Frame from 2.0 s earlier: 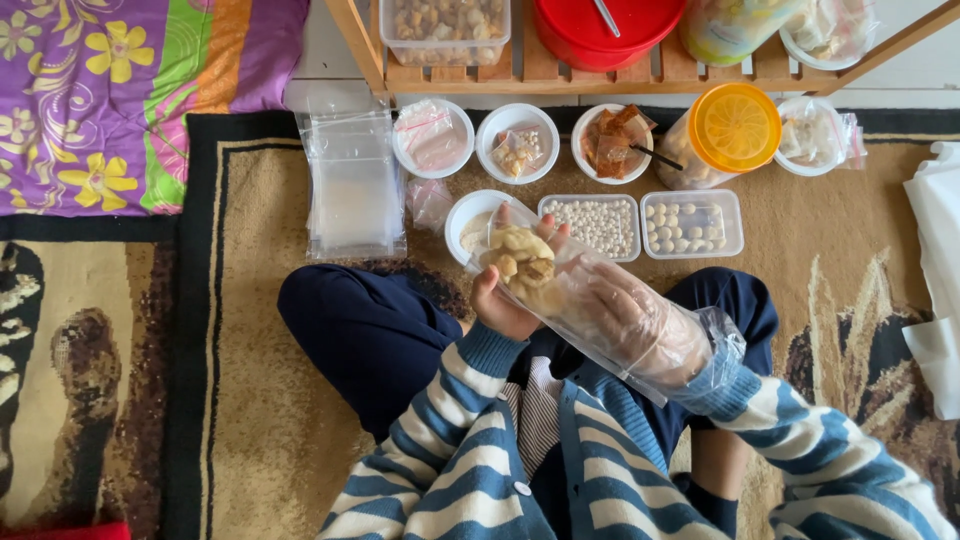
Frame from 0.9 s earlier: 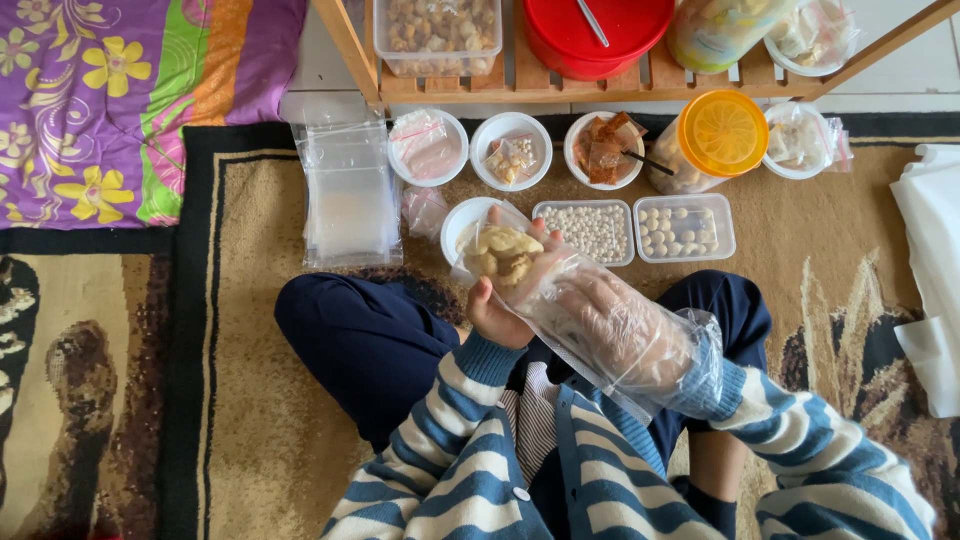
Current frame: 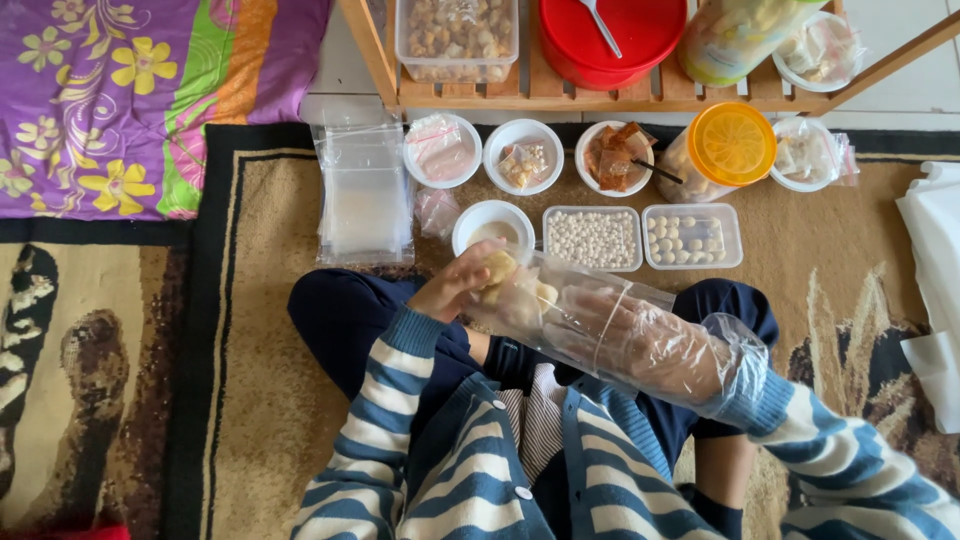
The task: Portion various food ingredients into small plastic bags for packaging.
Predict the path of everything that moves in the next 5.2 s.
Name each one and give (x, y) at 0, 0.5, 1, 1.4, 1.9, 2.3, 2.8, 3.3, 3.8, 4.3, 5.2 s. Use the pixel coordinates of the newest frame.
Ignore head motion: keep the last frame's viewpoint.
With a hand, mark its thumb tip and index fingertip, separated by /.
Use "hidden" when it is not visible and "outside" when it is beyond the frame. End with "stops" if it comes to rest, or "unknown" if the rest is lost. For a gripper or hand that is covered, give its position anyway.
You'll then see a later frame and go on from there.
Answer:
long clear plastic bag with food: (555, 307) (548, 313) (535, 286) (523, 259) (445, 226) (402, 182) (209, 237) (290, 236) (435, 235) (498, 227) (535, 232)
small packet of large white balls: (528, 295) (505, 309) (500, 299) (491, 273) (417, 249) (397, 195) (254, 276) (323, 274) (432, 240) (498, 236) (516, 235)
small packet of golden fried bits: (519, 164) (519, 164) (519, 164) (519, 164) (519, 164) (519, 164) (519, 164) (519, 164) (527, 151) (630, 164) (594, 235)
left hand: (484, 268)/(500, 236) (480, 303)/(476, 251) (418, 281)/(446, 253) (432, 267)/(433, 239) (346, 244)/(359, 227) (320, 225)/(349, 206) (222, 329)/(261, 303) (284, 309)/(314, 291) (378, 249)/(379, 240) (442, 236)/(433, 222) (460, 208)/(466, 188)
right hand: (585, 364)/(556, 348) (552, 337)/(516, 307) (564, 285)/(534, 271) (549, 251)/(507, 252) (463, 211)/(435, 213) (447, 139)/(412, 93) (547, 17)/(550, 9) (529, 156)/(543, 150) (517, 135)/(532, 141) (621, 186)/(616, 150) (595, 262)/(592, 207)

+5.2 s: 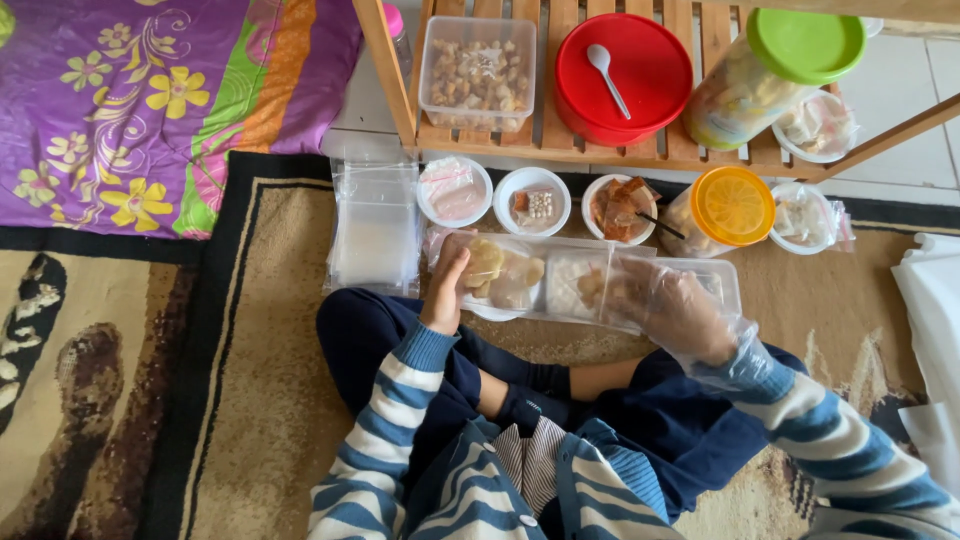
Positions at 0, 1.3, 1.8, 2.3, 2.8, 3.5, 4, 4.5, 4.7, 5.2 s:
long clear plastic bag with food: (537, 278) (558, 306) (427, 266) (456, 268) (446, 263) (491, 276) (499, 287) (502, 305) stops
small packet of golden fried bits: (594, 287) (535, 295) (415, 268) (440, 268) (434, 266) (477, 276) (482, 284) (486, 297) stops
small packet of tiny white beads: (540, 206) (540, 206) (540, 206) (543, 208) (565, 197) (592, 251) (557, 285) (523, 309) (523, 318) (507, 312)
left hand: (465, 250)/(472, 230) (495, 290)/(498, 262) (384, 275)/(401, 258) (411, 270)/(419, 266) (400, 270)/(411, 263) (449, 273)/(436, 242) (450, 282)/(446, 252) (453, 292)/(453, 258) (455, 292)/(454, 256) (463, 293)/(461, 255)
right hand: (594, 314)/(594, 259) (629, 317)/(552, 275) (624, 177)/(609, 157) (538, 210)/(562, 201) (560, 203)/(579, 197) (577, 259)/(603, 248) (555, 300)/(550, 276) (536, 301)/(509, 290) (539, 315)/(516, 300) (529, 331)/(504, 311)

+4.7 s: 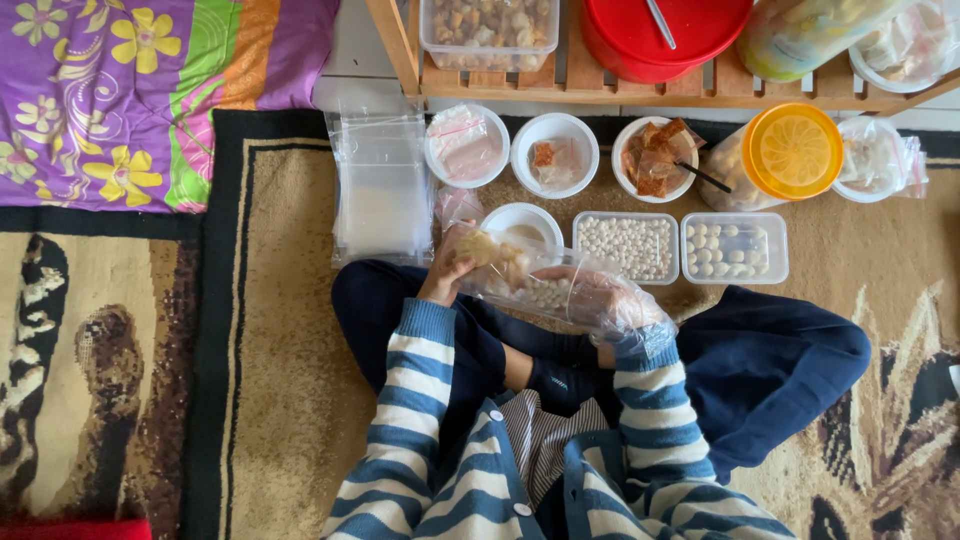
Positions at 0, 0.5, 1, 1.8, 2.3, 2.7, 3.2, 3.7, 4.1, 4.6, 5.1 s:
long clear plastic bag with food: (528, 276) (530, 275) (528, 274) (493, 235) (454, 204) (450, 205) (452, 207) (454, 206) (454, 208) (452, 206) (475, 219)
small packet of golden fried bits: (509, 266) (508, 268) (506, 266) (474, 228) (438, 198) (436, 196) (437, 199) (438, 198) (440, 200) (438, 199) (473, 203)
small packet of tiny white beads: (549, 291) (531, 286) (517, 284) (475, 254) (451, 225) (452, 223) (454, 226) (454, 223) (454, 224) (455, 223) (482, 227)
small red-brown chili sachet: (543, 153) (543, 153) (543, 153) (543, 153) (543, 153) (543, 153) (543, 153) (543, 146) (539, 153) (539, 147) (575, 136)
left hand: (472, 261)/(469, 218) (481, 261)/(477, 217) (482, 255)/(477, 212) (432, 223)/(434, 201) (404, 214)/(419, 204) (405, 212)/(420, 202) (407, 213)/(425, 203) (408, 212)/(425, 201) (408, 214)/(425, 202) (408, 215)/(422, 203) (433, 217)/(425, 195)
right hand: (567, 287)/(540, 269) (556, 304)/(527, 281) (536, 299)/(529, 270) (599, 231)/(570, 222) (537, 163)/(566, 153) (527, 171)/(552, 149) (554, 155)/(574, 145) (547, 165)/(561, 154) (569, 162)/(572, 155) (543, 171)/(557, 148) (600, 138)/(603, 136)

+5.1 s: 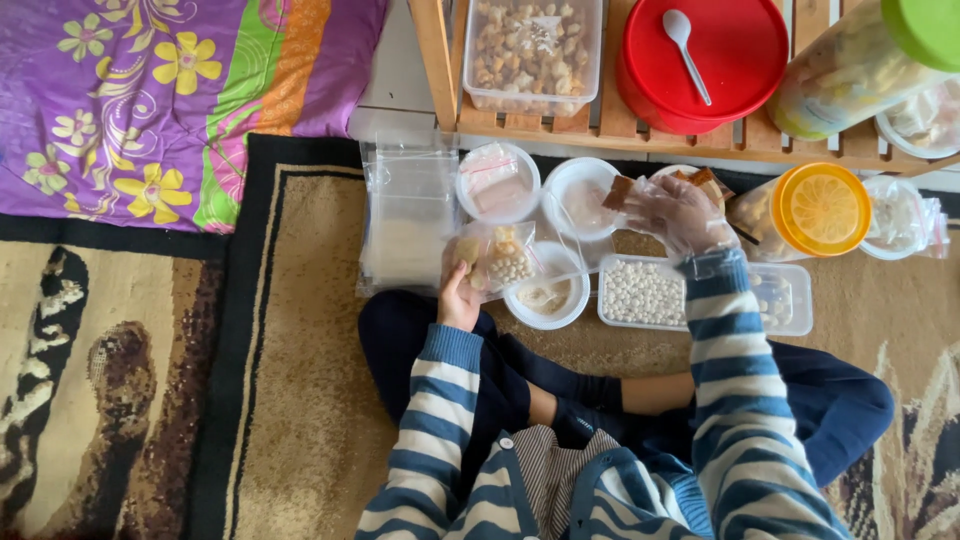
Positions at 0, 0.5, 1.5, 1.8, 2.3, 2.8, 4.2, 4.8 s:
long clear plastic bag with food: (506, 260) (528, 275) (552, 305) (552, 307) (563, 312) stops
small packet of golden fried bits: (504, 245) (520, 263) hidden hidden hidden hidden hidden hidden
small packet of tiny white beads: (510, 267) (523, 287) (541, 320) (541, 321) (549, 327) (549, 327) (545, 326) (539, 319)
small red-brown chili sachet: (618, 192) (634, 263) (594, 316) (586, 311) (579, 312) (568, 308) (551, 300) (556, 304)
left hand: (465, 257)/(456, 233) (477, 268)/(467, 240) (506, 296)/(495, 257) (505, 297)/(498, 259) (513, 299)/(505, 253) stops
right hand: (637, 192)/(640, 190) (636, 270)/(631, 253) (614, 318)/(597, 280) (623, 326)/(597, 290) (584, 317)/(569, 288) (582, 307)/(570, 292) (577, 299)/(564, 297) (594, 315)/(564, 294)

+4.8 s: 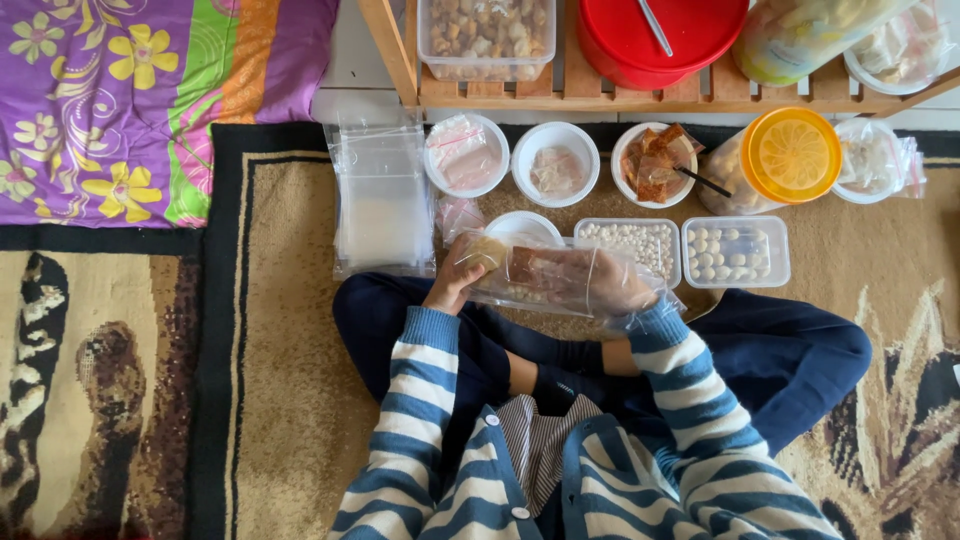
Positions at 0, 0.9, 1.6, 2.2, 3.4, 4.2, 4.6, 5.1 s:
long clear plastic bag with food: (540, 274) (527, 254) (534, 265) (542, 271) (542, 275) (537, 272) stops
small red-brown chili sachet: (522, 266) (505, 250) (529, 258) (541, 263) (529, 262) (527, 256) (525, 268) (521, 263)
left hand: (483, 265)/(478, 224) (469, 246)/(450, 212) (477, 255)/(461, 220) (493, 265)/(478, 223) (490, 268)/(478, 226) (487, 262)/(477, 226) (491, 268)/(479, 225) (484, 265)/(470, 225)
right hand: (561, 274)/(533, 257) (631, 240)/(544, 240) (586, 287)/(555, 249) (593, 282)/(564, 250) (564, 276)/(554, 253) (544, 268)/(539, 259) (551, 275)/(534, 261) (546, 264)/(530, 246)

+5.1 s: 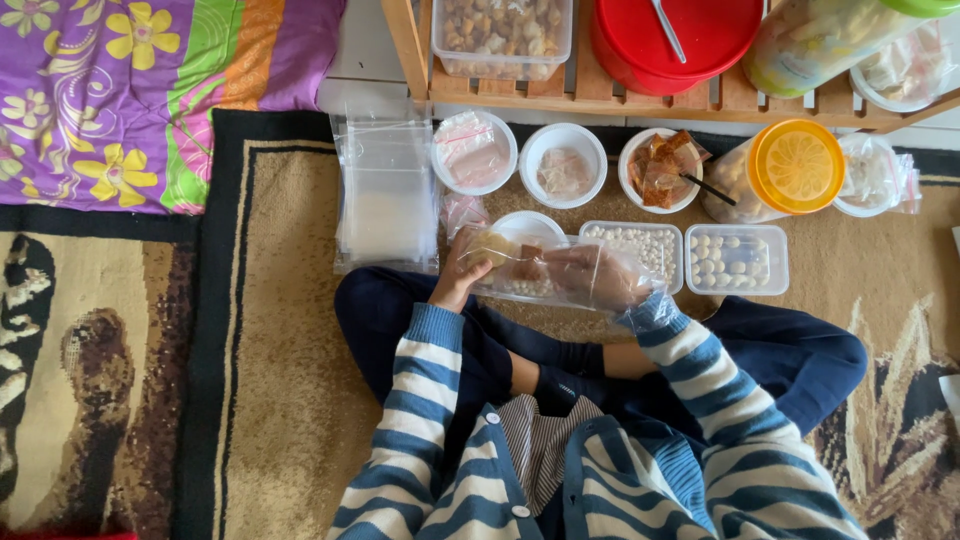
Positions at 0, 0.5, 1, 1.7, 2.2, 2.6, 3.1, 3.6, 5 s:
long clear plastic bag with food: (543, 268) (537, 268) (537, 259) (469, 223) (465, 222) (473, 227) (486, 233) (488, 250) (575, 301)
small packet of tiny white beads: (519, 285) (513, 286) (515, 280) (467, 239) (469, 243) (475, 242) (489, 241) (493, 260) (569, 329)
small red-brown chili sachet: (528, 262) (516, 264) (516, 255) (450, 214) (454, 215) (460, 216) (477, 218) (482, 233) (560, 302)
small clear sachet of pale seasoning: (564, 171) (564, 171) (564, 171) (564, 171) (561, 167) (584, 164) (636, 216) (674, 367) (733, 480)
left hand: (490, 263)/(476, 223) (488, 260)/(474, 214) (479, 255)/(466, 214) (417, 233)/(417, 220) (421, 235)/(425, 217) (426, 231)/(424, 212) (446, 231)/(439, 216) (452, 243)/(443, 222) (519, 322)/(477, 255)
right hand: (553, 265)/(538, 246) (538, 278)/(519, 259) (576, 268)/(554, 241) (570, 191)/(581, 171) (572, 159)/(568, 158) (595, 150)/(585, 133) (621, 191)/(629, 184) (651, 231)/(646, 239) (684, 323)/(685, 314)

